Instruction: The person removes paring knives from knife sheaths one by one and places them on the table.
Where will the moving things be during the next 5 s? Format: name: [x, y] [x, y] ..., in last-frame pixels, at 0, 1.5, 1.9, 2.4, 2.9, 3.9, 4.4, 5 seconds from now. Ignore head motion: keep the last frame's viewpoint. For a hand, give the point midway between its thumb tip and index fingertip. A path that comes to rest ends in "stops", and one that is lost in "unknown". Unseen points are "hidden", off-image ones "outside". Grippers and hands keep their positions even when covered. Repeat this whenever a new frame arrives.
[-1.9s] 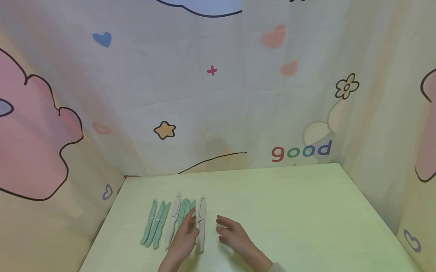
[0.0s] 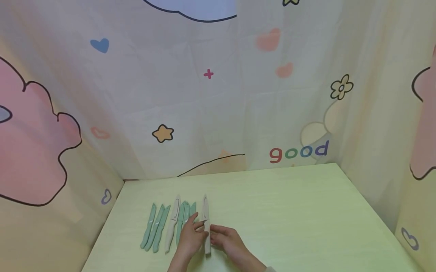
white-handled paring knife: [207, 228] [220, 225] [224, 224] [229, 225] [234, 225] [239, 227] stops
white knife sheath: [206, 207] [217, 203] [221, 202] [226, 202] [231, 201] [236, 204] stops
left hand: [205, 216] [219, 217] [223, 217] [226, 209] [231, 198] [237, 199] stops
right hand: [213, 224] [221, 219] [225, 218] [230, 220] [235, 218] [240, 222] stops

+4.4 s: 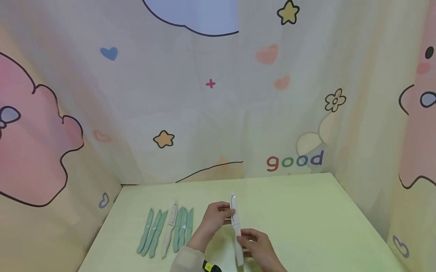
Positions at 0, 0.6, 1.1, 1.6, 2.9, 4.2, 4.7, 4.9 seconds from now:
white-handled paring knife: [237, 230] [237, 231] [237, 232] [238, 232] [237, 237] [236, 246] [237, 245] [239, 244]
white knife sheath: [234, 209] [234, 210] [234, 210] [234, 211] [232, 209] [224, 204] [220, 203] [222, 206]
left hand: [234, 203] [234, 204] [235, 205] [235, 205] [233, 203] [226, 198] stops
right hand: [237, 228] [237, 229] [238, 230] [237, 230] [236, 236] [238, 248] [239, 247] [240, 244]

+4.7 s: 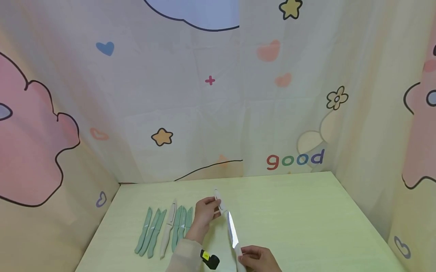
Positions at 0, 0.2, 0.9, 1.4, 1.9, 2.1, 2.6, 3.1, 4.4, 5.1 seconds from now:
white-handled paring knife: [236, 246] [239, 244] [247, 239] [249, 231] [251, 218] [251, 214] [252, 208] [250, 204] [249, 201] [248, 200]
white knife sheath: [219, 202] [221, 205] [229, 216] [231, 214] [236, 212] [240, 210] [243, 208] [244, 205] [243, 200] [243, 200]
left hand: [221, 196] [223, 198] [230, 210] [232, 214] [237, 212] [239, 211] [240, 206] [242, 206] [244, 202] [239, 199]
right hand: [238, 247] [240, 244] [246, 237] [249, 232] [250, 219] [250, 215] [252, 209] [251, 206] [252, 203] [248, 201]

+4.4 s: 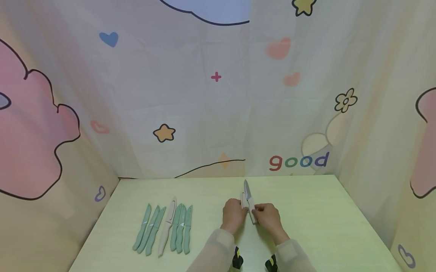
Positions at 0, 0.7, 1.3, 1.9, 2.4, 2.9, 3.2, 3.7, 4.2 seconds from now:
left hand: [245, 203] [241, 200] [227, 208] [211, 216] [195, 225] stops
right hand: [253, 204] [249, 202] [241, 207] [227, 216] [212, 224] [202, 228] [199, 230] [201, 231] [205, 230]

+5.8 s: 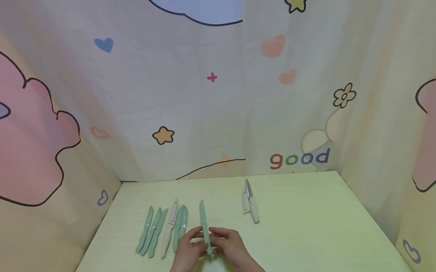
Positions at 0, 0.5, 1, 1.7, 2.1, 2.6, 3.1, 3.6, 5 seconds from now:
mint green paring knife: [205, 228] [214, 228] [225, 225] [232, 225] [237, 226] [241, 228] [243, 231] [243, 234] [243, 236]
mint green knife sheath: [202, 212] [212, 210] [223, 207] [231, 206] [235, 209] [240, 211] [242, 213] [242, 215] [241, 217]
left hand: [208, 230] [217, 228] [227, 225] [234, 225] [238, 227] [242, 229] [243, 230] [240, 219] [241, 208]
right hand: [211, 226] [217, 226] [227, 224] [234, 224] [237, 225] [241, 227] [242, 229] [243, 232] [242, 234]

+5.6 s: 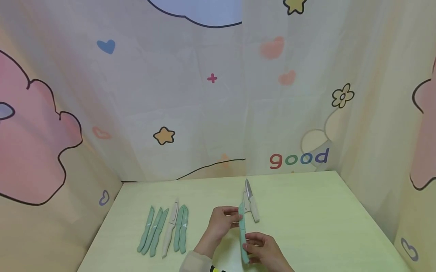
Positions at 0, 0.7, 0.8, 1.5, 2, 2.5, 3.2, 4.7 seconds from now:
mint green paring knife: [243, 235] [243, 237] [242, 237] [243, 242] [242, 245] [240, 249] [245, 243] [245, 227]
mint green knife sheath: [242, 216] [241, 215] [241, 214] [240, 213] [239, 211] [235, 208] [232, 213] [240, 230]
left hand: [241, 208] [241, 206] [241, 206] [240, 205] [239, 204] [236, 202] [233, 207] [239, 222]
right hand: [242, 234] [242, 237] [242, 237] [242, 241] [241, 244] [241, 249] [245, 241] [245, 223]

